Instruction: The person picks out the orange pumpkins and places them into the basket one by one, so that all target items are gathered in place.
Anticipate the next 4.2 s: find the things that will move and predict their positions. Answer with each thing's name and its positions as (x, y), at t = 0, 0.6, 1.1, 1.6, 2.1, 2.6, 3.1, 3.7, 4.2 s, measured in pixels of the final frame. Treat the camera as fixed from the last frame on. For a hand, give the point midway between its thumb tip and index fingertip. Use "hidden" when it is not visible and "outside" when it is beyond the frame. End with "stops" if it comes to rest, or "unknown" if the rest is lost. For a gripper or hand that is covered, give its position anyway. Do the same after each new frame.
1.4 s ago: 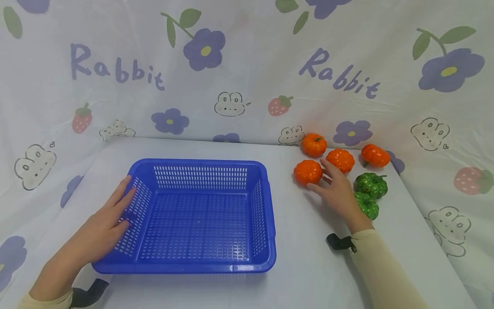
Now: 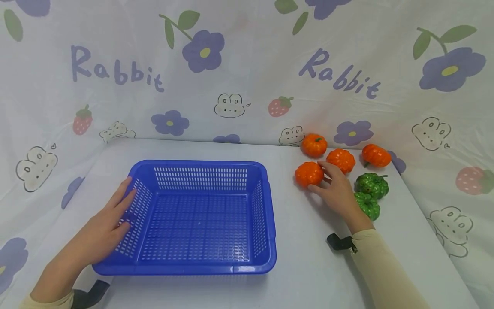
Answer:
small orange pumpkin: (310, 174) (312, 176) (314, 180) (315, 183) (314, 185) (314, 185) (312, 187) (310, 187) (305, 191)
right hand: (312, 172) (313, 170) (313, 174) (312, 177) (309, 179) (310, 179) (307, 181) (299, 178) (294, 179)

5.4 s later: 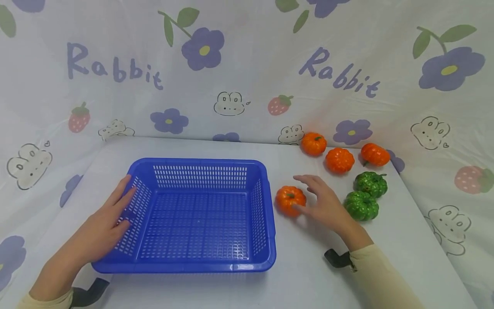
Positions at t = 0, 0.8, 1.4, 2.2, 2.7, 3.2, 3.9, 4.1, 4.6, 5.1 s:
small orange pumpkin: (290, 200) (290, 200) (291, 199) (293, 196) (294, 193) (294, 189) (295, 183) (295, 182) (292, 178) (286, 174)
right hand: (294, 188) (293, 194) (293, 194) (295, 191) (296, 188) (296, 184) (297, 179) (296, 178) (295, 175) (290, 172)

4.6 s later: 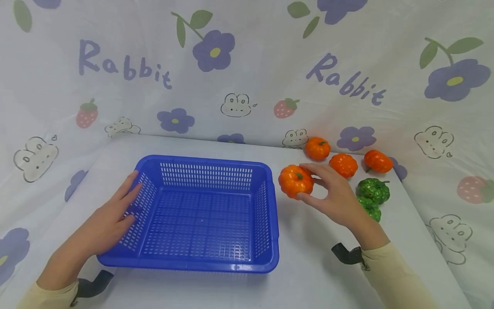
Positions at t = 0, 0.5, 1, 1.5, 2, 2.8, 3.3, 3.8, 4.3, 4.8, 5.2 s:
small orange pumpkin: (296, 181) (290, 177) (283, 174) (277, 172) (271, 171) (255, 175) (247, 177) (243, 180) (240, 183) (238, 186) (235, 188)
right hand: (298, 178) (294, 175) (287, 172) (281, 169) (275, 168) (260, 172) (253, 175) (249, 178) (246, 180) (243, 183) (241, 185)

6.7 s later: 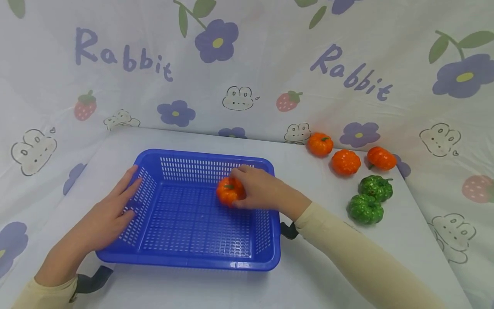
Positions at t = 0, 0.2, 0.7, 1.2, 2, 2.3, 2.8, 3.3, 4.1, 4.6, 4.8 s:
right hand: (236, 189) (235, 191) (234, 193) (235, 193) (233, 186) (234, 184) (245, 177) (258, 171) (285, 159) (299, 151) (304, 149)

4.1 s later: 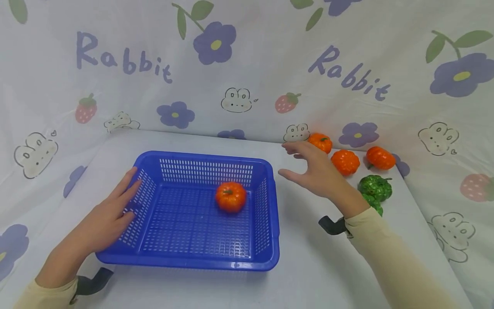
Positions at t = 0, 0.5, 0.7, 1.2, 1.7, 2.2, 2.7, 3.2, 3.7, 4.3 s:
right hand: (283, 158) (297, 151) (302, 149) (308, 147) (313, 145) (316, 141) (316, 141) (317, 140) (319, 142) (316, 145)

